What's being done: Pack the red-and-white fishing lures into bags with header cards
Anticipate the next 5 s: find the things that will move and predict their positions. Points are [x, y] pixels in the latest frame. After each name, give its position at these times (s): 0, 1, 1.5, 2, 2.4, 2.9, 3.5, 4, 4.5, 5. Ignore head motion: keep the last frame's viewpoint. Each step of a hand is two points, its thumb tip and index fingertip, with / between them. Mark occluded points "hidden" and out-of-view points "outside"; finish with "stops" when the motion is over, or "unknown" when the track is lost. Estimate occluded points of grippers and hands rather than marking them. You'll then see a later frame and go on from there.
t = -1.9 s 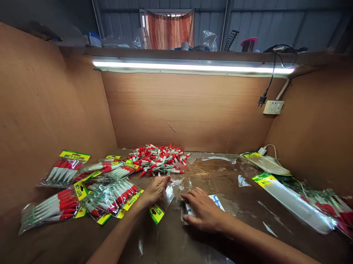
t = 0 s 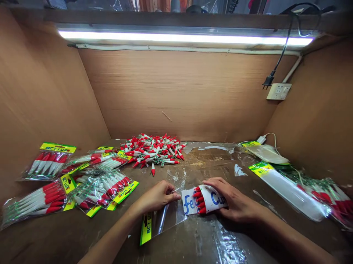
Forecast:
clear plastic bag with yellow header card: [161, 218] [157, 214] [159, 214] [166, 218] [166, 216] [164, 210] [169, 201] [174, 193] [172, 196] [173, 197]
white cardboard sleeve with blue lettering: [207, 199] [209, 204] [208, 204] [207, 208] [206, 208] [206, 209] [204, 208] [209, 200] stops
bunch of red-and-white fishing lures: [200, 200] [201, 206] [199, 206] [197, 210] [196, 208] [198, 210] [195, 210] [202, 200] [203, 200] [199, 205]
left hand: [181, 196]/[174, 202] [193, 223]/[188, 210] [187, 215]/[189, 217] [194, 218]/[197, 219] [195, 214]/[197, 217] [192, 240]/[195, 210] [201, 234]/[196, 189] [198, 234]/[199, 188] [201, 234]/[201, 190] [208, 238]/[204, 189]
right hand: [225, 210]/[204, 183] [223, 220]/[206, 181] [222, 222]/[206, 181] [221, 226]/[204, 186] [218, 227]/[204, 187] [220, 225]/[202, 204] [219, 227]/[205, 208] [223, 216]/[210, 198] [222, 212]/[210, 193] [219, 219]/[207, 197]

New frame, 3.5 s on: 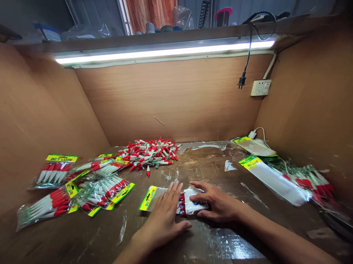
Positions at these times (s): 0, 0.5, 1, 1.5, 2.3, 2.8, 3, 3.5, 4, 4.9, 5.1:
clear plastic bag with yellow header card: [159, 197] [164, 191] [162, 193] [163, 194] [168, 188] [174, 176] [172, 172] [174, 170] [176, 178] [175, 199] [174, 201]
white cardboard sleeve with blue lettering: [191, 202] [198, 193] [195, 192] [194, 194] [199, 192] [172, 148] [168, 147] [162, 147] [165, 154] [163, 177] [158, 167]
bunch of red-and-white fishing lures: [183, 204] [189, 195] [190, 194] [186, 199] hidden hidden hidden [173, 170] [175, 177] [175, 200] [174, 197]
left hand: [189, 225]/[184, 185] [185, 225]/[188, 185] [187, 225]/[189, 186] [193, 227]/[192, 185] [204, 217]/[202, 181] [174, 155]/[180, 147] [171, 155]/[176, 145] [165, 153]/[174, 144] [167, 156]/[177, 153] [161, 166]/[180, 165] [155, 162]/[179, 163]
right hand: [203, 217]/[191, 201] [207, 208]/[196, 192] [206, 204]/[196, 188] [203, 210]/[193, 192] [200, 206]/[194, 176] [211, 177]/[215, 157] [209, 177]/[213, 158] [209, 178]/[211, 159] [209, 177]/[211, 159] [173, 160]/[173, 152] [169, 149]/[171, 149]

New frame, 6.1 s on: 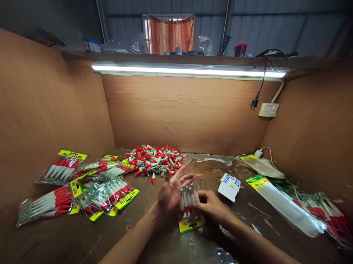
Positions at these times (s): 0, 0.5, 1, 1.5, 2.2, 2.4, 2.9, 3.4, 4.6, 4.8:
clear plastic bag with yellow header card: [189, 208] [197, 202] [197, 199] [195, 200] [196, 209] [197, 208] [197, 214] [195, 217] [199, 215] [198, 214]
bunch of red-and-white fishing lures: [189, 202] [198, 196] [197, 194] [195, 194] [198, 201] [198, 201] [198, 206] [197, 207] [201, 206] [200, 206]
left hand: [172, 169]/[187, 167] [199, 192]/[198, 194] [198, 190]/[198, 190] [202, 200]/[200, 196] [203, 208]/[201, 208] [205, 206]/[202, 209] [207, 207]/[202, 209] [207, 210]/[201, 210] [208, 211]/[205, 207] [207, 211]/[204, 207]
right hand: [191, 206]/[189, 204] [200, 194]/[198, 196] [203, 192]/[199, 195] [202, 192]/[201, 194] [210, 190]/[209, 191] [211, 188]/[210, 193] [210, 189]/[211, 194] [209, 193]/[211, 198] [211, 190]/[210, 172] [211, 189]/[206, 179]

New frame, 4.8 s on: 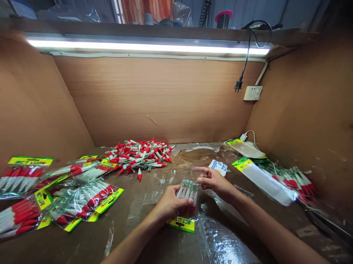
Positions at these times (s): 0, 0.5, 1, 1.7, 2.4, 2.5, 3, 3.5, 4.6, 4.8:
clear plastic bag with yellow header card: [185, 205] [189, 219] [188, 217] [188, 197] [191, 213] [191, 217] [191, 219] [195, 217] [196, 222] [196, 221]
bunch of red-and-white fishing lures: [187, 197] [189, 212] [187, 211] [187, 194] [190, 208] [190, 211] [189, 212] [194, 211] [195, 216] [195, 214]
left hand: [194, 201]/[192, 197] [187, 183]/[191, 185] [182, 185]/[187, 179] [174, 175]/[179, 172] [185, 183]/[186, 181] [187, 187]/[187, 189] [183, 192]/[183, 194] [188, 214]/[191, 188] [190, 215]/[194, 197] [191, 206]/[191, 192]
right hand: [197, 180]/[193, 170] [193, 186]/[195, 189] [185, 181]/[181, 181] [202, 148]/[201, 151] [188, 187]/[190, 189] [189, 188]/[190, 191] [191, 190]/[189, 191] [193, 189]/[189, 190] [217, 216]/[201, 209] [216, 220]/[203, 215]

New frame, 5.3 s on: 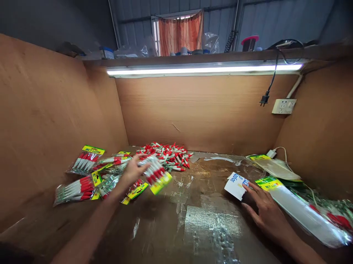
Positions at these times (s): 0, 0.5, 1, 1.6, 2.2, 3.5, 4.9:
clear plastic bag with yellow header card: [154, 173] [114, 161] stops
white cardboard sleeve with blue lettering: [237, 186] [224, 176] [193, 198] [194, 196] [196, 196] [188, 193] [187, 192]
bunch of red-and-white fishing lures: [152, 170] [112, 160] stops
red-and-white fishing lure: hidden hidden hidden [183, 150] [195, 163] hidden [194, 196]
red-and-white fishing lure: hidden hidden hidden hidden hidden [194, 161] [193, 192]
left hand: [151, 164]/[147, 158] [154, 164]/[149, 150] [192, 219]/[191, 190] [197, 212]/[193, 184] [188, 210]/[193, 185] [180, 204]/[184, 179] [179, 204]/[183, 177]
right hand: [245, 203]/[242, 186] [225, 177]/[222, 175] [182, 158]/[182, 159] [178, 151]/[180, 152] [197, 165]/[199, 163] [192, 164]/[193, 169] [192, 161]/[190, 162]

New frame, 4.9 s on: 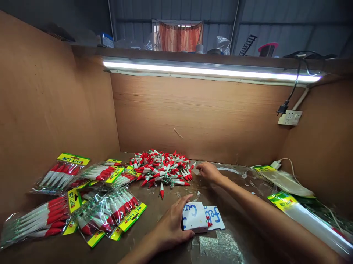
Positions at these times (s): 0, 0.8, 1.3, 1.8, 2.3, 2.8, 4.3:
red-and-white fishing lure: [208, 218] [208, 219] [210, 221] [210, 223] [209, 226] [209, 222] [209, 225]
red-and-white fishing lure: [194, 166] [218, 193] [209, 216] [209, 217] [207, 218] [209, 216] [207, 221]
red-and-white fishing lure: hidden hidden hidden hidden [164, 157] [218, 199] [207, 215]
left hand: [190, 236]/[193, 197] [189, 233]/[193, 196] [191, 236]/[194, 197] [192, 240]/[193, 198] [193, 244]/[194, 199] [190, 237]/[194, 197] [194, 242]/[196, 201]
right hand: [199, 174]/[196, 175] [224, 195]/[223, 190] [209, 217]/[207, 216] [172, 171]/[168, 170] [167, 164]/[166, 165] [225, 204]/[221, 205] [168, 173]/[165, 175]

